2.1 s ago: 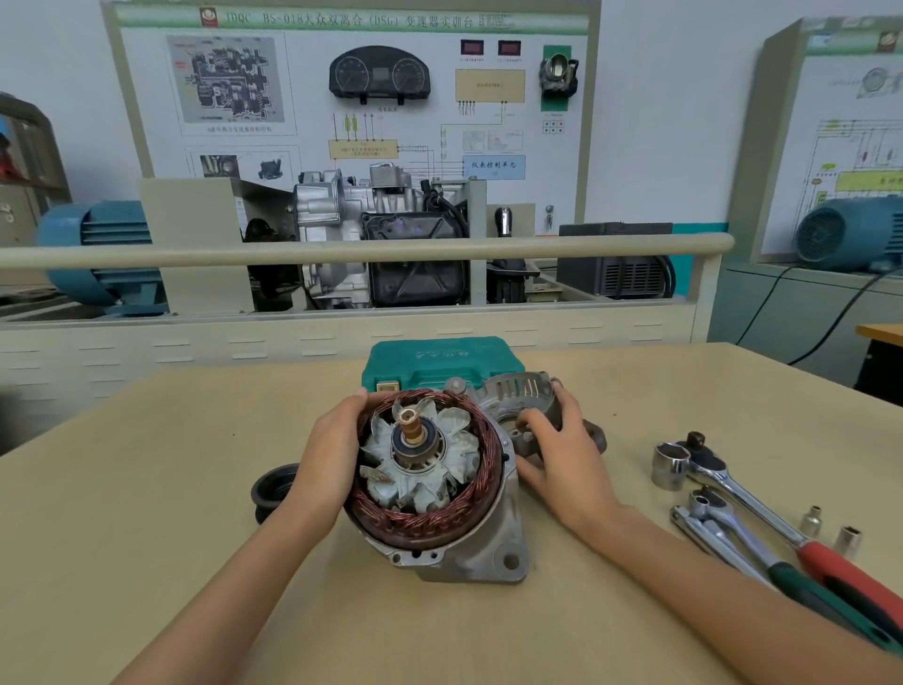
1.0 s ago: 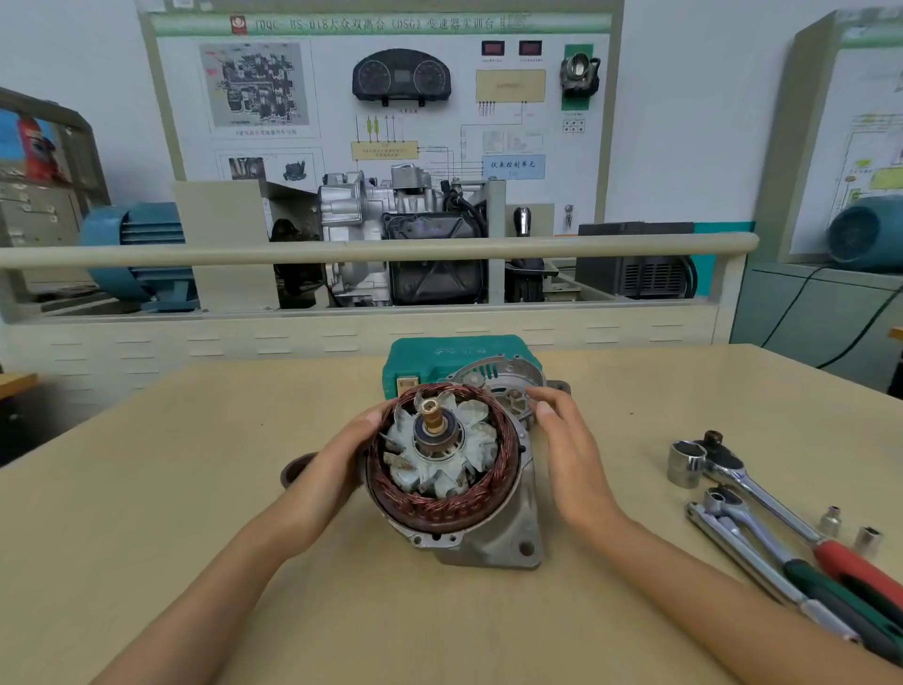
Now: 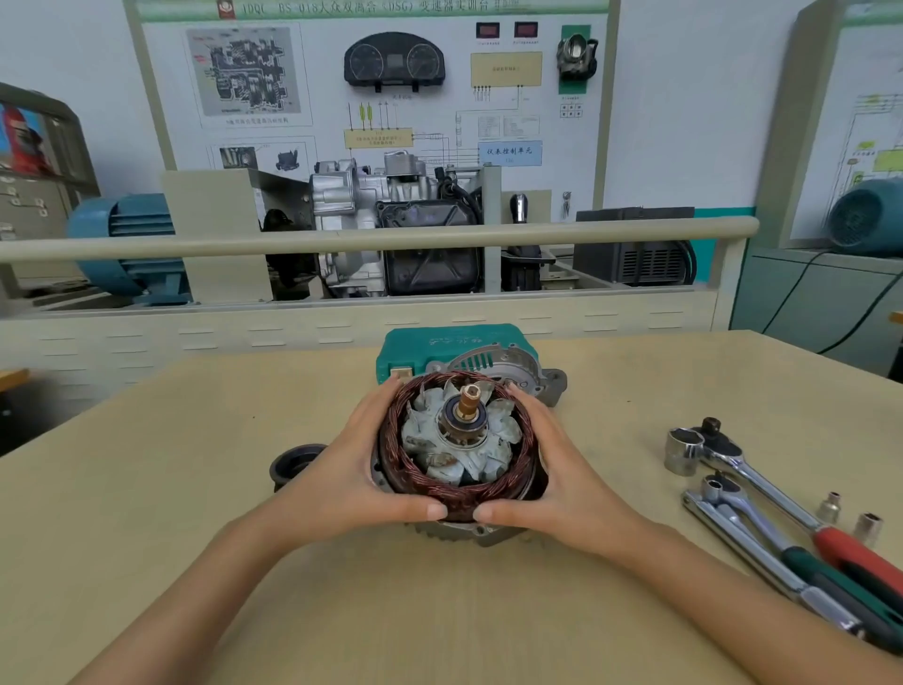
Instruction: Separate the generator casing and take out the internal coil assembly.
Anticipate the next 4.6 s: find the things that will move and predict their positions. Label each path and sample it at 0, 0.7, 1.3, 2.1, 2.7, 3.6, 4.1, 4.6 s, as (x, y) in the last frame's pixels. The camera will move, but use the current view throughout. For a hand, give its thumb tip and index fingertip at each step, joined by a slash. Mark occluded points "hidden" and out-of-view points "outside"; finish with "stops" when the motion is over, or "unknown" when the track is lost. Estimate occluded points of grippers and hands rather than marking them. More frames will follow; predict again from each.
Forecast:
copper-wound stator ring: (460, 446) (461, 446) (461, 441) (456, 446) (470, 451) (471, 453) (471, 460) (474, 479)
claw-pole rotor with shaft: (460, 432) (462, 431) (462, 428) (460, 430) (472, 434) (470, 413) (469, 421) (470, 432)
grey alternator front housing: (468, 525) (472, 525) (495, 518) (459, 523) (478, 533) (483, 514) (481, 524) (481, 543)
left hand: (452, 513)/(418, 370) (462, 504)/(422, 383) (508, 513)/(403, 403) (435, 512)/(423, 375) (475, 524)/(433, 390) (484, 473)/(431, 403) (478, 492)/(428, 403) (460, 534)/(429, 407)
right hand: (465, 515)/(495, 382) (475, 507)/(490, 385) (476, 515)/(510, 387) (455, 525)/(503, 382) (496, 530)/(495, 397) (480, 467)/(485, 406) (482, 484)/(480, 408) (498, 497)/(487, 407)

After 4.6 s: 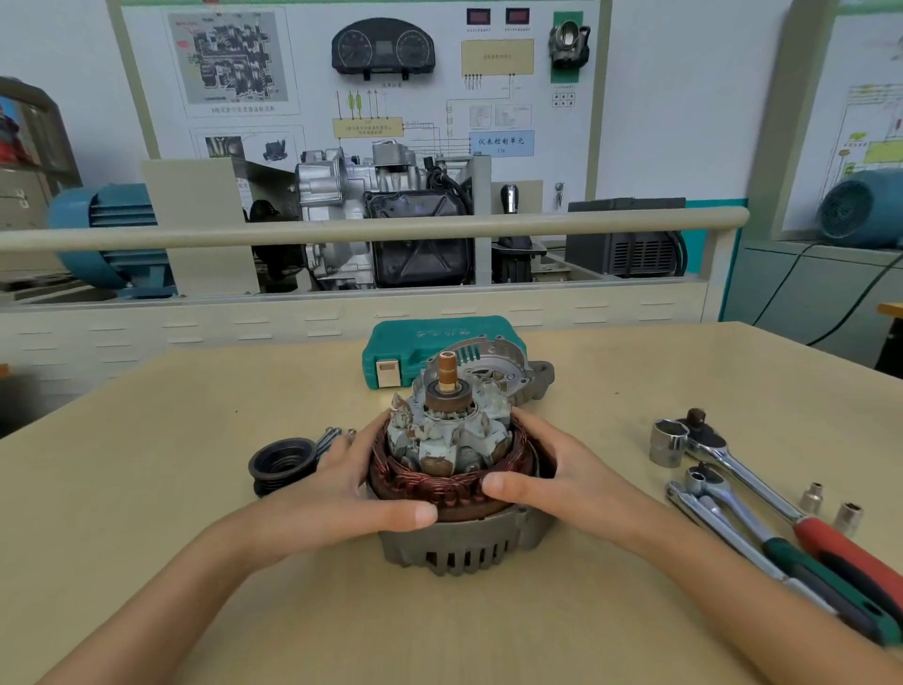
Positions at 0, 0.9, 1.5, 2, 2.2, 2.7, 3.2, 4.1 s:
copper-wound stator ring: (451, 473) (455, 497) (455, 505) (455, 505) (455, 505) (454, 504) (453, 450) (448, 468)
claw-pole rotor with shaft: (449, 425) (449, 444) (450, 435) (450, 435) (451, 439) (479, 515) stops
grey alternator front housing: (457, 538) (466, 569) stops
left hand: (435, 529)/(410, 400) (436, 544)/(417, 418) (447, 483)/(440, 402) (451, 482)/(439, 399) (435, 510)/(429, 388) (429, 537)/(415, 414) (435, 467)/(426, 372) (429, 499)/(421, 389)
right hand: (476, 491)/(468, 399) (483, 512)/(479, 394) (468, 453)/(459, 409) (467, 447)/(457, 405) (466, 464)/(465, 391) (478, 536)/(460, 423) (485, 463)/(474, 371) (499, 468)/(486, 372)

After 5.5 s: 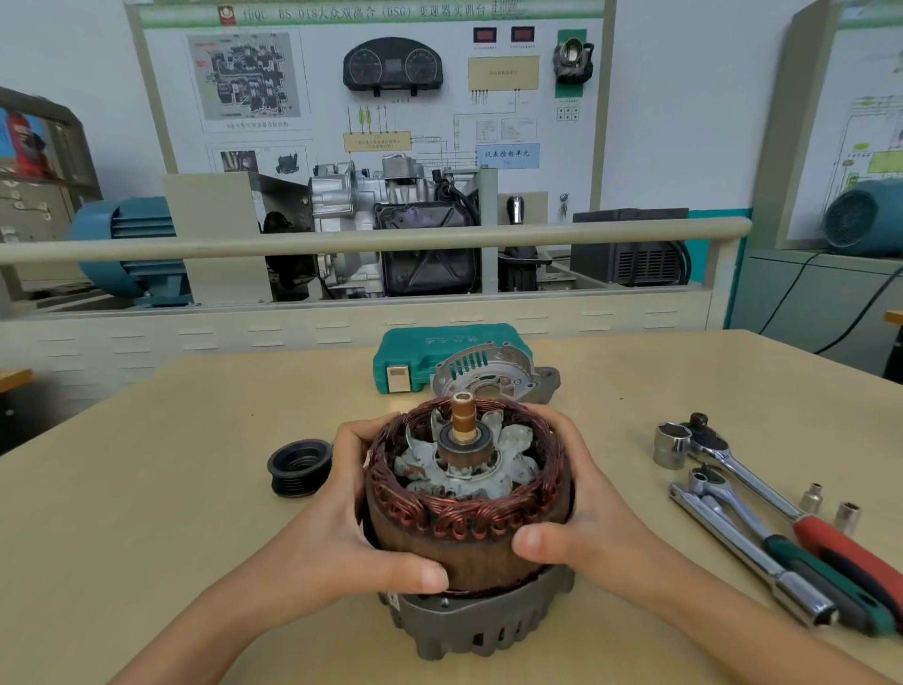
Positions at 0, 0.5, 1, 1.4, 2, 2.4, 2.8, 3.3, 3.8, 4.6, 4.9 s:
copper-wound stator ring: (468, 501) (469, 406) (403, 306) (385, 378) (369, 377) (368, 386) (379, 386) (384, 393) (391, 404) (384, 371) (384, 371)
claw-pole rotor with shaft: (466, 458) (466, 458) (466, 458) (466, 458) (466, 458) (466, 458) (466, 458) (466, 458) (466, 458) (468, 485) (460, 488)
left hand: (443, 598)/(417, 429) (434, 487)/(420, 343) (382, 333)/(376, 265) (363, 401)/(374, 348) (347, 407)/(359, 351) (342, 408)/(355, 362) (359, 400)/(372, 362) (371, 415)/(366, 366) (376, 428)/(358, 369) (465, 563)/(461, 404) (471, 561)/(449, 427)
right hand: (497, 536)/(497, 409) (520, 440)/(495, 343) (425, 306)/(418, 278) (393, 385)/(410, 345) (369, 384)/(391, 345) (367, 386)/(388, 361) (382, 391)/(402, 367) (393, 401)/(409, 365) (406, 411)/(412, 359) (488, 582)/(480, 422) (456, 565)/(466, 422)

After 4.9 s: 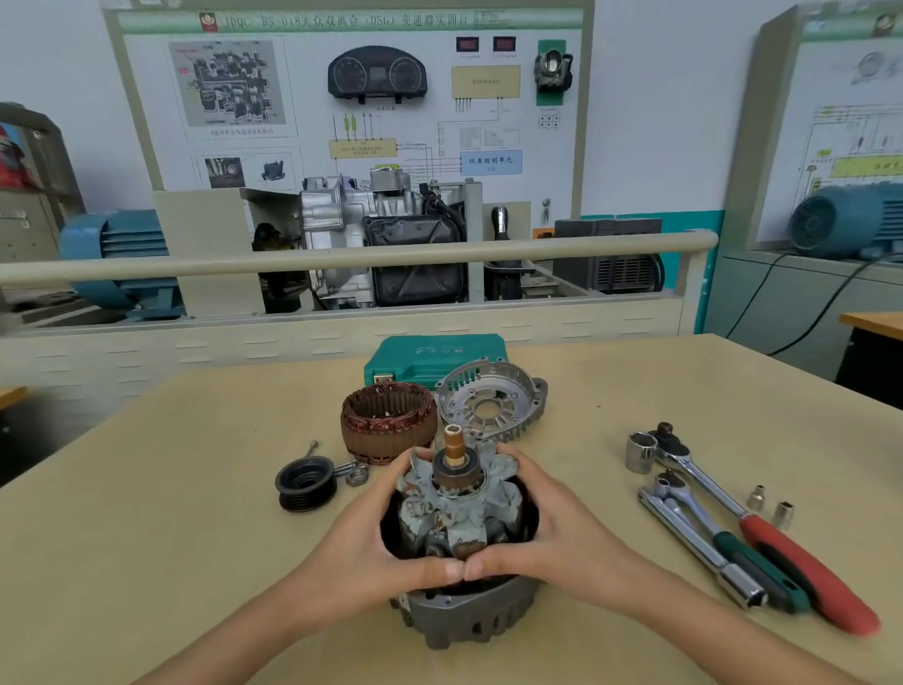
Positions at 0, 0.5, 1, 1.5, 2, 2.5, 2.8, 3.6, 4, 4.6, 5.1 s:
claw-pole rotor with shaft: (459, 508) (453, 446) (462, 359) (453, 416) (451, 444) (473, 458) (488, 465) (507, 462) (509, 456) (529, 444) (527, 441)
grey alternator front housing: (464, 600) (464, 600) (464, 600) (464, 600) (464, 600) (464, 600) (464, 600) (464, 600) (464, 600) (464, 600) (458, 581)
left hand: (469, 569)/(448, 454) (461, 499)/(449, 395) (473, 313)/(480, 323) (465, 357)/(468, 382) (462, 390)/(469, 417) (499, 396)/(481, 417) (515, 401)/(494, 419) (520, 456)/(473, 420) (512, 460)/(506, 433) (533, 443)/(511, 403) (433, 526)/(448, 503)
right hand: (458, 574)/(462, 447) (458, 494)/(453, 416) (466, 324)/(448, 348) (463, 375)/(456, 405) (467, 405)/(455, 433) (487, 421)/(467, 460) (507, 424)/(482, 469) (519, 445)/(567, 397) (506, 487)/(511, 411) (525, 468)/(538, 396) (517, 449)/(526, 372)

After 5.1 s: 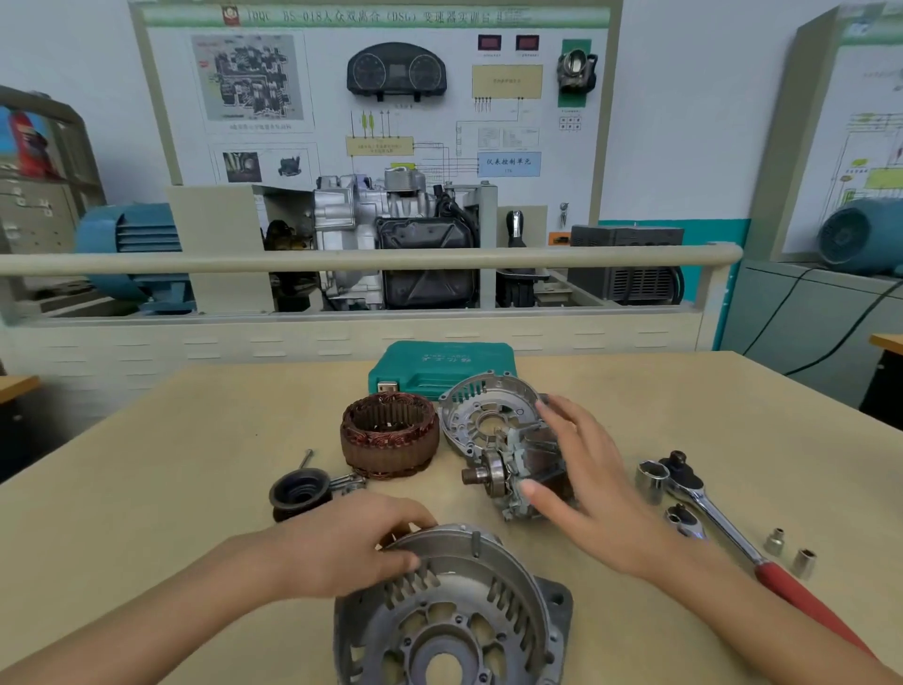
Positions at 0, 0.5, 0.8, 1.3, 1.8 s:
grey alternator front housing: (449, 616) (401, 567) (391, 537) (397, 522) (398, 522)
left hand: (426, 556)/(444, 529) (387, 486)/(412, 485) (390, 448)/(403, 430) (416, 609)/(420, 545) (415, 595)/(432, 546)
right hand: (517, 481)/(531, 397) (457, 534)/(435, 484) (424, 582)/(413, 525) (457, 514)/(472, 395) (509, 521)/(495, 421)

